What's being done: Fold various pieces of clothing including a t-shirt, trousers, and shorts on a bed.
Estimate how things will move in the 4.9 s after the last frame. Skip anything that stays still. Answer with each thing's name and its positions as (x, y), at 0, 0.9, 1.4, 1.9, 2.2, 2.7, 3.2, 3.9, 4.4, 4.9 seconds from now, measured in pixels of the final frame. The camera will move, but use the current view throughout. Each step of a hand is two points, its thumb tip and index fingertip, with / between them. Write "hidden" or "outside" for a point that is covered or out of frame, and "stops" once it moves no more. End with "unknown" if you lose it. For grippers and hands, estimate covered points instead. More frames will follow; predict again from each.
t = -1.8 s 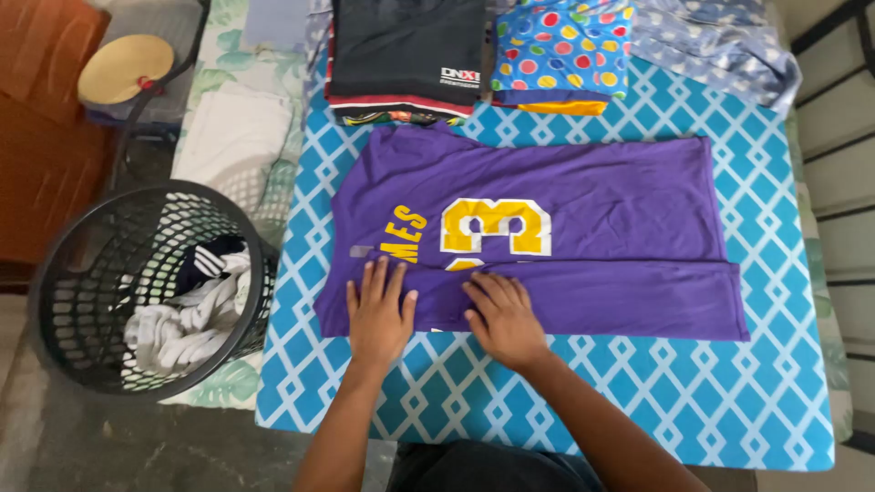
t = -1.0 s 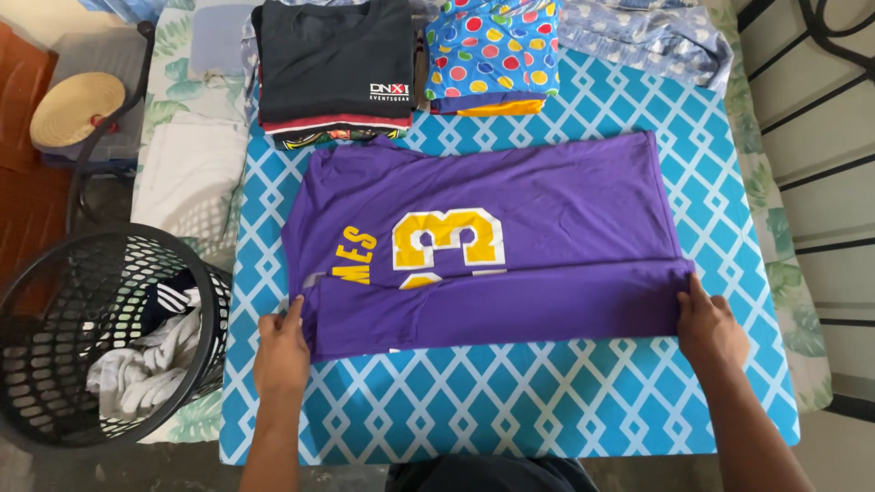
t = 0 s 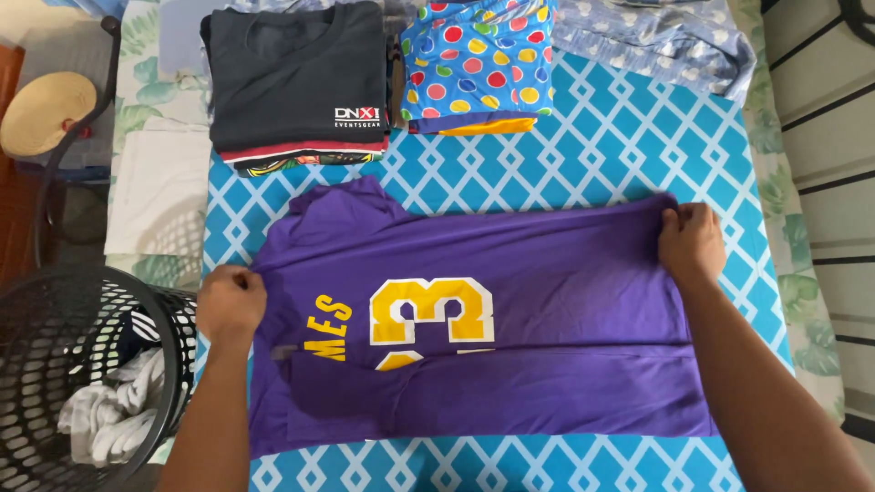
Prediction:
purple Lakers t-shirt: (479, 325) (481, 329) (473, 352) (465, 357) (477, 351) (477, 354) (469, 351) (469, 344) (475, 350) (472, 351)
left hand: (249, 269)/(242, 270) (291, 248)/(291, 249) (302, 366)/(290, 354) (285, 375)/(280, 364) (316, 321)/(296, 315) (330, 405)/(332, 395) (403, 380)/(405, 366) (296, 321)/(284, 311) (261, 294)/(252, 292) (235, 291)/(229, 294)
right hand: (670, 213)/(683, 217) (657, 263)/(664, 252) (664, 356)/(666, 344) (672, 367)/(675, 360) (520, 346)/(519, 333) (583, 346)/(584, 334) (686, 343)/(699, 335) (704, 310)/(714, 312) (708, 270)/(713, 277) (699, 272)/(710, 276)

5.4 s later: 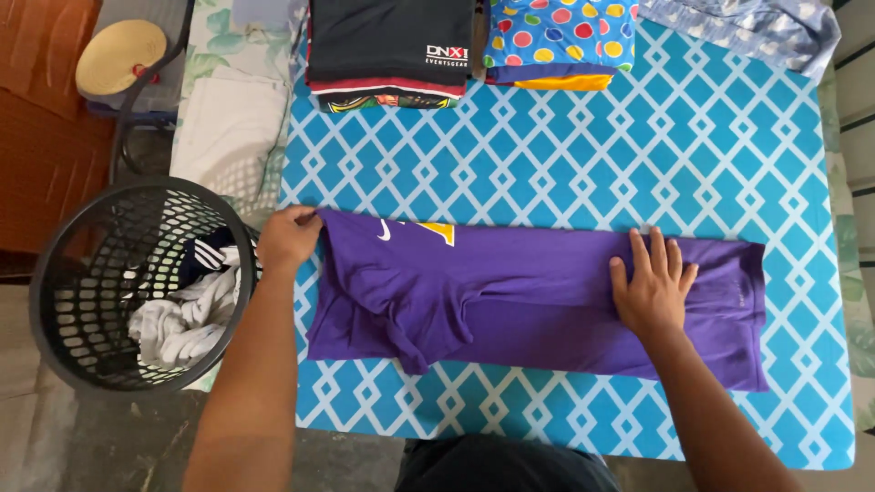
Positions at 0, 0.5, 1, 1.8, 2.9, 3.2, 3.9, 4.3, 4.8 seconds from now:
purple Lakers t-shirt: (536, 298) (531, 296) (524, 287) (536, 296) (521, 292) (519, 287) (466, 292) stops
left hand: (322, 218)/(315, 208) (387, 343)/(401, 326) (381, 301)/(382, 291) (387, 249)/(379, 226) (641, 310)/(640, 269) (644, 311)/(634, 278) (495, 279)/(490, 266) (508, 292)/(502, 253) (506, 297)/(485, 254)
right hand: (613, 259)/(631, 230) (496, 323)/(471, 306) (455, 327)/(453, 318) (459, 246)/(472, 227) (724, 281)/(756, 284) (742, 268)/(728, 267) (601, 288)/(588, 276) (609, 292)/(618, 269) (553, 271)/(566, 235)

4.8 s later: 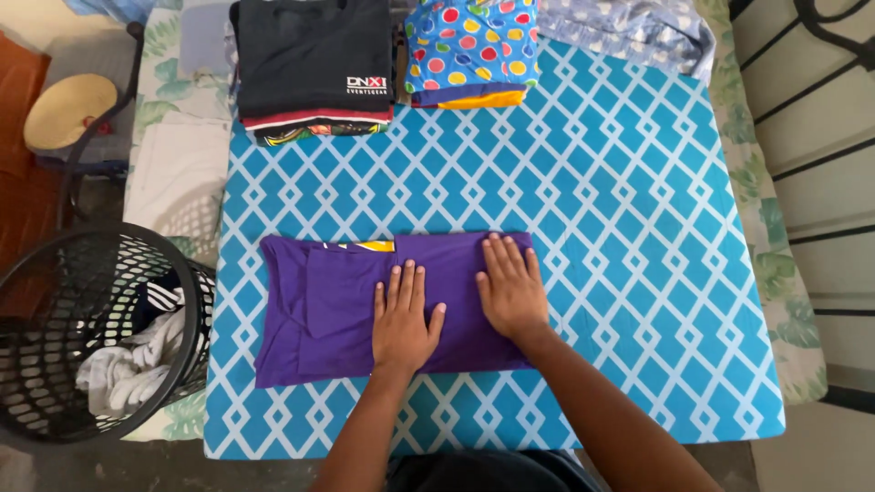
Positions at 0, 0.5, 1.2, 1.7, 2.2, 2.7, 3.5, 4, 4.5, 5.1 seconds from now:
purple Lakers t-shirt: (399, 307) (396, 303) (447, 310) (410, 296) (398, 292) (390, 296) (419, 297) (461, 212) (452, 266) (430, 238)
left hand: (440, 304)/(417, 265) (439, 302)/(416, 264) (473, 290)/(461, 265) (348, 285)/(350, 257) (331, 288)/(311, 258) (326, 322)/(318, 295) (425, 228)/(416, 219) (383, 291)/(383, 268) (404, 310)/(370, 288) (356, 224)/(369, 228)
right hand: (481, 274)/(490, 239) (506, 318)/(532, 277) (561, 284)/(545, 266) (390, 323)/(389, 285) (416, 310)/(411, 291) (396, 306)/(410, 265) (464, 320)/(475, 308) (518, 287)/(509, 261) (503, 294)/(524, 269) (461, 202)/(466, 209)

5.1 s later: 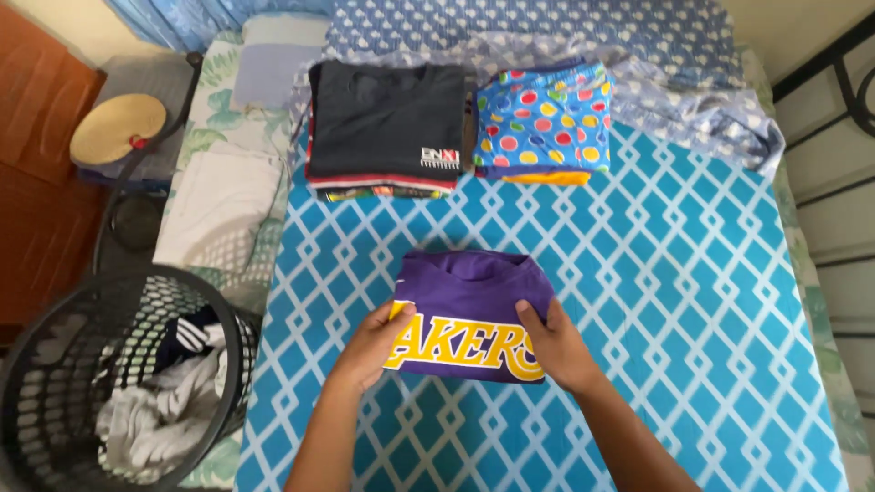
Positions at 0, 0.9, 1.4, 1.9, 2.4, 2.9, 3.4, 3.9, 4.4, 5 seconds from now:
purple Lakers t-shirt: (472, 317) (381, 104) (404, 103) stops
light grey garment: (157, 410) (157, 410) (170, 384) (129, 365) (130, 288) (405, 296) (575, 362) (614, 377) (565, 372) (575, 380)
left hand: (411, 310)/(421, 313) (227, 231)/(236, 222) (193, 410)/(156, 402) (44, 367)/(74, 356) (56, 430)/(59, 423) (284, 307)/(306, 267) (510, 381)/(500, 367) (553, 351)/(564, 332) (480, 342)/(459, 315) (536, 384)/(523, 364)
right hand: (521, 303)/(522, 304) (379, 132)/(391, 69) (166, 354)/(160, 342) (173, 381)/(155, 337) (115, 271)/(95, 262) (519, 224)/(500, 231) (660, 359)/(671, 373) (597, 373)/(595, 348) (599, 340)/(603, 308) (579, 364)/(567, 354)

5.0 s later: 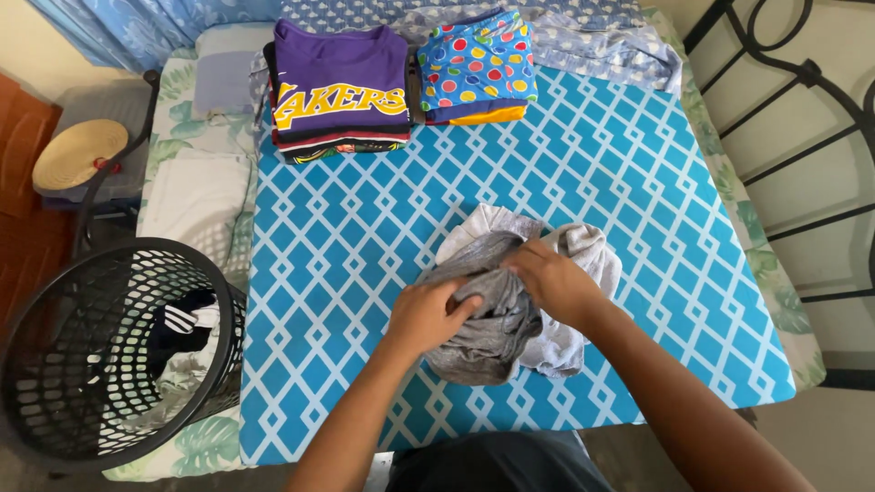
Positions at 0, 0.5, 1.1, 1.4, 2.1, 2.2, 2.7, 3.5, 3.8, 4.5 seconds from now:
light grey garment: (517, 294) (503, 286) (510, 283) (503, 286) (501, 283) (503, 283) (493, 282) (504, 292) stops
left hand: (479, 301)/(469, 290) (386, 233)/(403, 242) (438, 251)/(431, 246) (428, 235)/(417, 233) (464, 296)/(459, 272) (464, 288)/(470, 275) (398, 240)/(394, 239) (496, 277)/(492, 274) (493, 269)/(467, 248) (467, 287)/(465, 282)
right hand: (515, 275)/(503, 268) (502, 297)/(494, 280) (501, 329)/(486, 314) (522, 303)/(514, 298) (495, 286)/(484, 268) (496, 280)/(488, 264) (510, 245)/(509, 238) (509, 273)/(504, 262) (523, 279)/(517, 276) (508, 288)/(511, 274)

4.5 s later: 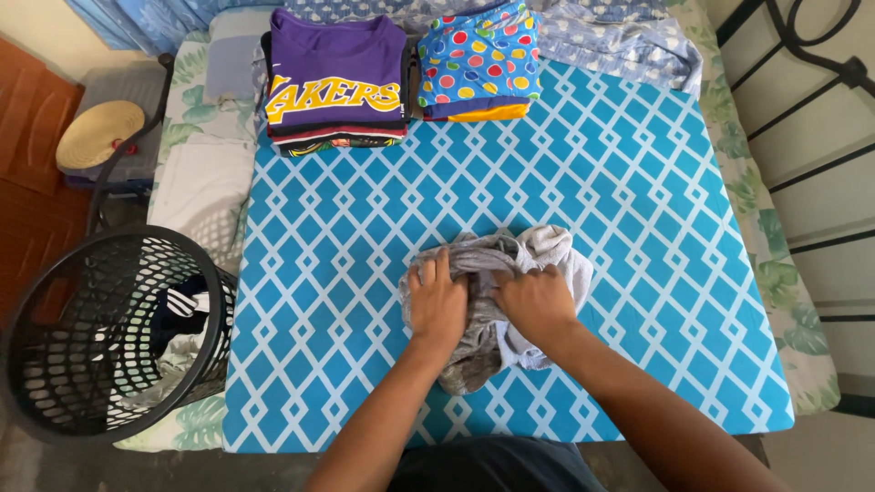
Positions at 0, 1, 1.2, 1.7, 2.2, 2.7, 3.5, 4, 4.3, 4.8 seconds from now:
left hand: (460, 292)/(459, 286) (410, 301)/(422, 293) (450, 291)/(446, 277) (466, 251)/(467, 270) (418, 241)/(443, 242) (415, 239)/(440, 237) (459, 249)/(457, 252) (442, 230)/(437, 244) (465, 255)/(447, 224) (441, 240)/(438, 227)
right hand: (502, 296)/(507, 282) (523, 234)/(514, 224) (521, 242)/(510, 236) (514, 257)/(506, 236) (512, 267)/(496, 261) (485, 278)/(479, 265) (491, 252)/(500, 227) (463, 265)/(469, 245) (487, 241)/(483, 253) (517, 209)/(495, 223)

